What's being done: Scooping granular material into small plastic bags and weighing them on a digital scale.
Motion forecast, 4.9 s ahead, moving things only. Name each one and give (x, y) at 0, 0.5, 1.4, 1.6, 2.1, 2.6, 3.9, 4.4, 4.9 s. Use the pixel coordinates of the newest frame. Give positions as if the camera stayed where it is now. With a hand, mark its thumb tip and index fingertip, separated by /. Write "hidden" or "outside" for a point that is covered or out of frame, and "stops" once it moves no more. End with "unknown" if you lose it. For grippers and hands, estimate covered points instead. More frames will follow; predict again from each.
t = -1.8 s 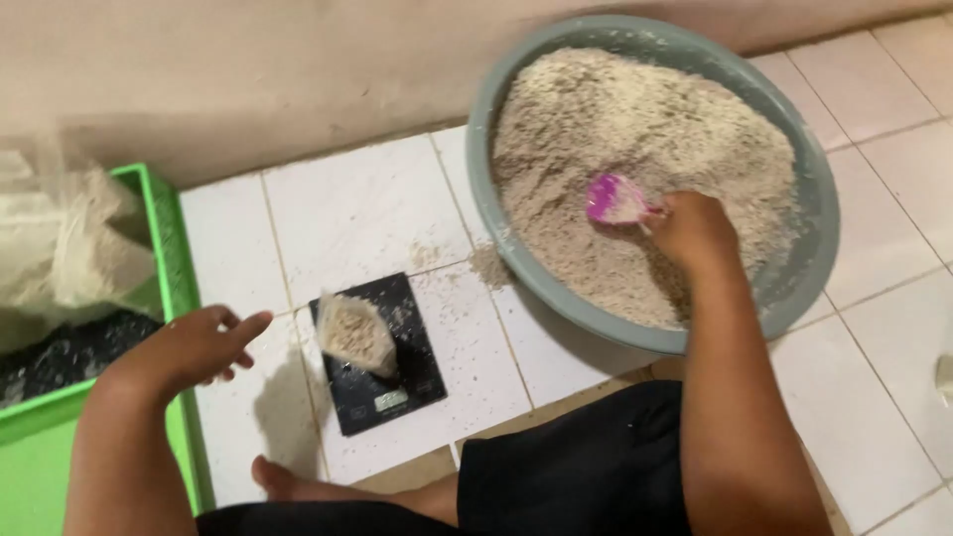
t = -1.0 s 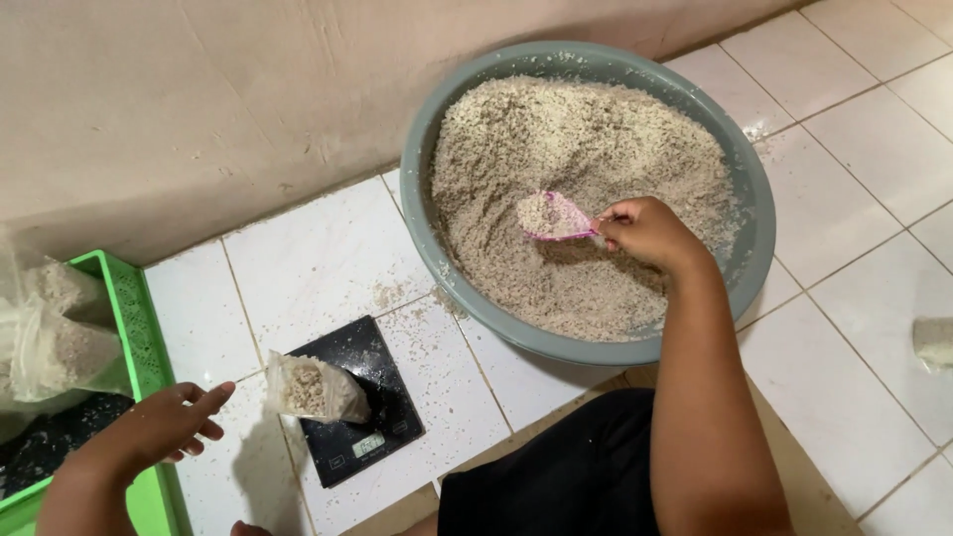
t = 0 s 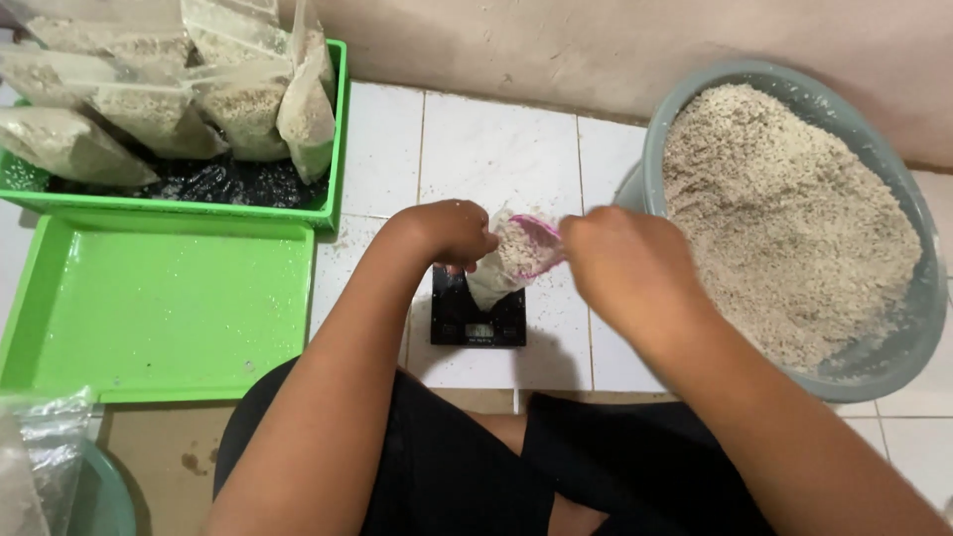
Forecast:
pink plastic scoop: (532, 246) (533, 240) (618, 222) (619, 222) (615, 226) (797, 239) (754, 256) (635, 219) (574, 237)
left hand: (487, 241)/(470, 254) (494, 246)/(469, 261) (426, 193)/(395, 229) (424, 200)/(389, 240) (426, 205)/(392, 243) (407, 208)/(375, 239) (409, 226)/(381, 243) (450, 212)/(413, 231) (501, 229)/(526, 216)
right hand: (587, 248)/(580, 259) (601, 238)/(595, 262) (683, 254)/(680, 240) (686, 260)/(677, 248) (681, 264)/(673, 248) (849, 274)/(855, 284) (795, 295)/(785, 298) (703, 265)/(693, 249) (631, 272)/(627, 253)

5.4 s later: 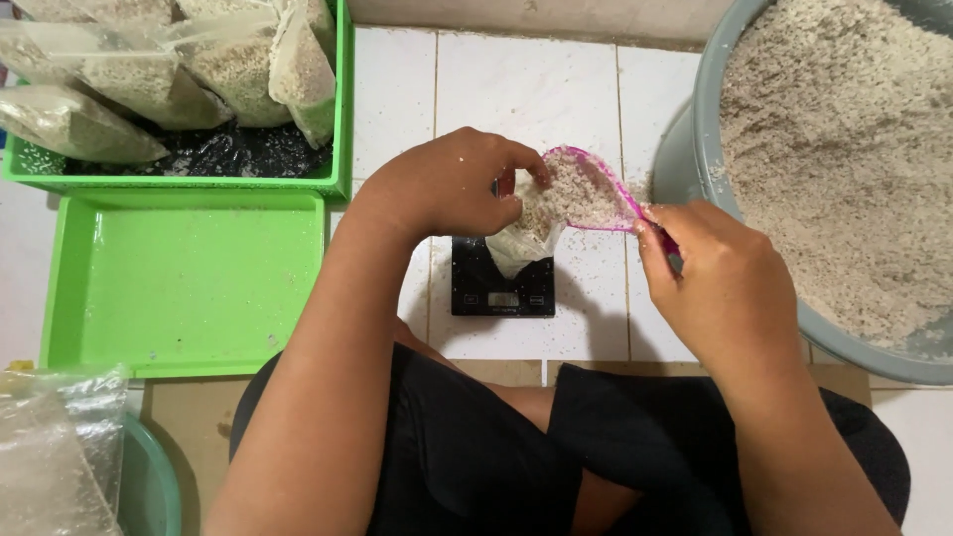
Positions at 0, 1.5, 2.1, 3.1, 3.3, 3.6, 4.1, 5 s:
pink plastic scoop: (588, 192) (580, 196) (587, 195) (588, 195) (584, 197) (590, 193) (592, 193) (937, 160)
left hand: (495, 204)/(537, 190) (502, 194)/(541, 175) (494, 196)/(527, 190) (494, 194)/(524, 183) (501, 196)/(540, 175) (498, 201)/(529, 188) (497, 189)/(523, 175) (470, 188)/(466, 190)
right hand: (657, 229)/(649, 218) (648, 234)/(644, 228) (653, 232)/(653, 229) (663, 231)/(660, 233) (655, 234)/(652, 231) (662, 231)/(659, 228) (665, 230)/(660, 227) outside

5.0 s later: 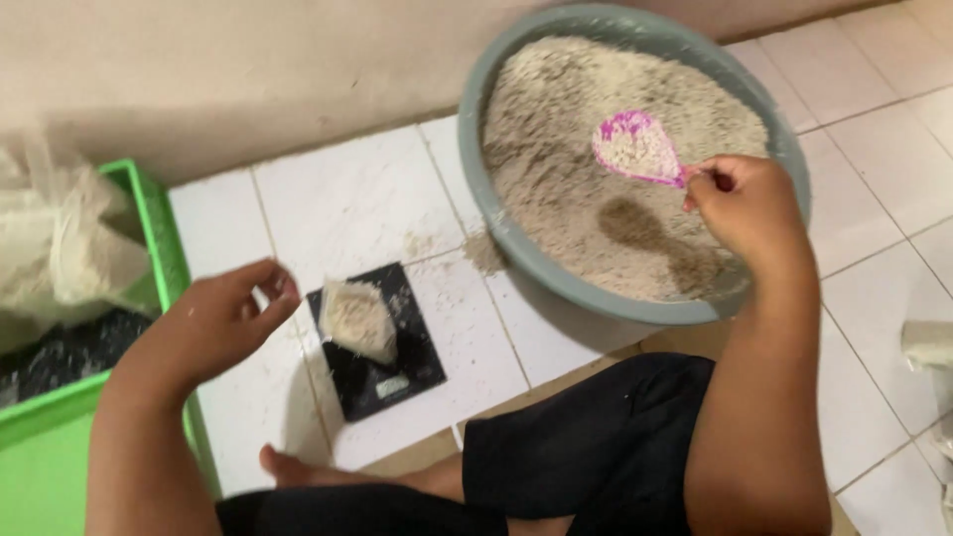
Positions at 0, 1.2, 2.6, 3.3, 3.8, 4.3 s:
pink plastic scoop: (639, 150) (503, 157) (358, 296) (370, 274) (376, 266) (376, 266)
left hand: (287, 303)/(289, 305) (298, 283)/(300, 304) (338, 299)/(321, 316) (307, 290)/(300, 306) (289, 293)/(290, 299) (287, 281)/(294, 276)
right hand: (699, 184)/(686, 189) (573, 202)/(567, 176) (419, 317)/(412, 312) (436, 290)/(431, 285) (443, 280)/(436, 271) (443, 278)/(434, 270)

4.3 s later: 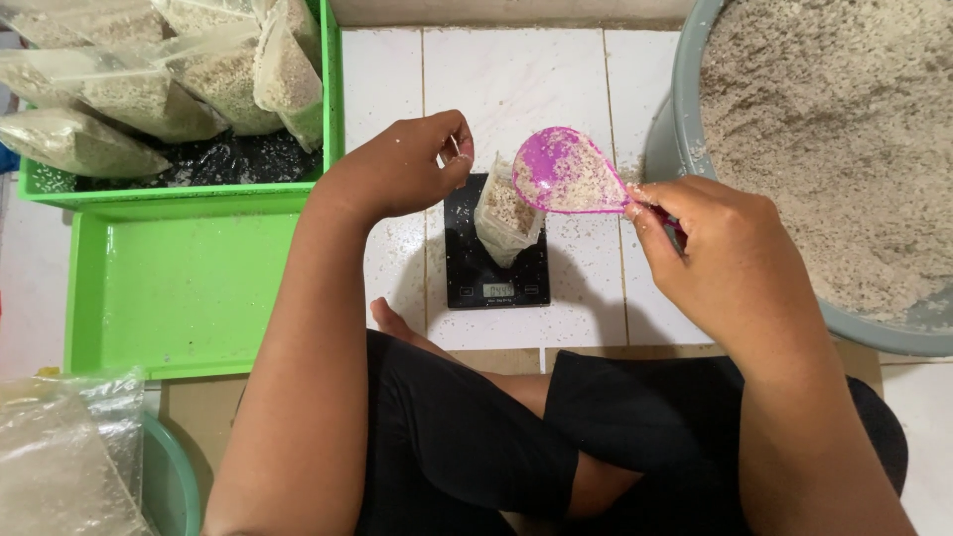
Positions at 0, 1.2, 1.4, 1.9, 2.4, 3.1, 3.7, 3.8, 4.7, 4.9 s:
left hand: (456, 164)/(460, 160) (483, 195)/(512, 182) (481, 185)/(509, 165) (484, 166)/(482, 161) (496, 157)/(476, 157) (486, 163)/(499, 150) (478, 188)/(514, 168) (479, 191)/(512, 169) (481, 185)/(505, 164) (465, 155)/(485, 137)

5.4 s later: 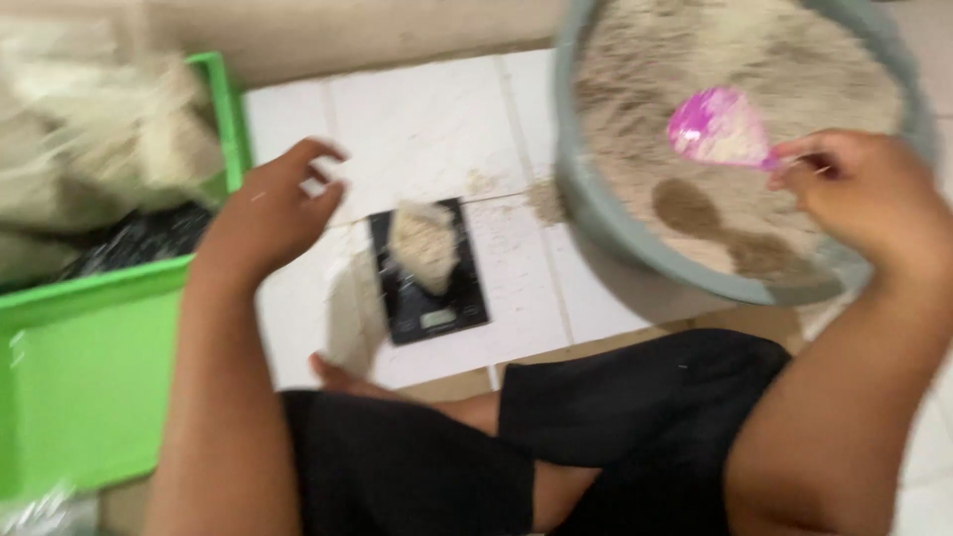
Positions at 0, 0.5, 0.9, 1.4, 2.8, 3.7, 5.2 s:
pink plastic scoop: (721, 131) (686, 205) stops
small clear bag of granules: (423, 246) (423, 246) (423, 246) (440, 249) (431, 245) (441, 239) (445, 255)
left hand: (332, 194)/(336, 161) (339, 196)/(328, 194) (368, 218)/(417, 178) (400, 240)/(410, 217) (428, 239)/(423, 227) (413, 271)/(418, 211) (422, 241)/(425, 227)
right hand: (798, 176)/(783, 162) (706, 223)/(711, 229) (636, 169)/(650, 169) (477, 263)/(477, 270) (466, 221)/(459, 227) (482, 250)/(474, 201) (475, 238)/(476, 240)

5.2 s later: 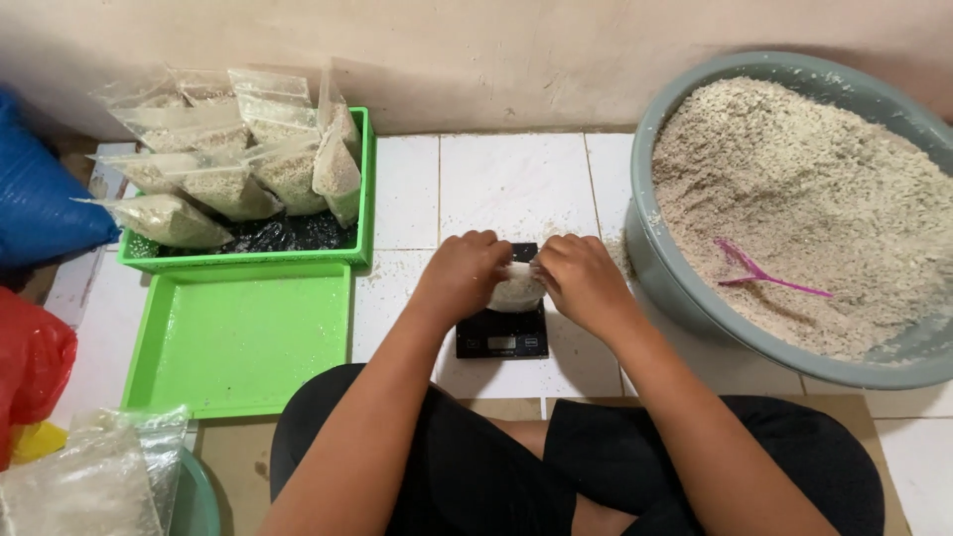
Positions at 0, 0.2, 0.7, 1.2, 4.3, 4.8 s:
empty clear plastic bag: (86, 481) (86, 481) (86, 481) (86, 481) (86, 481) (63, 517)
left hand: (498, 272)/(503, 260) (495, 266)/(498, 258) (505, 279)/(505, 266) (514, 281)/(514, 268) outside outside

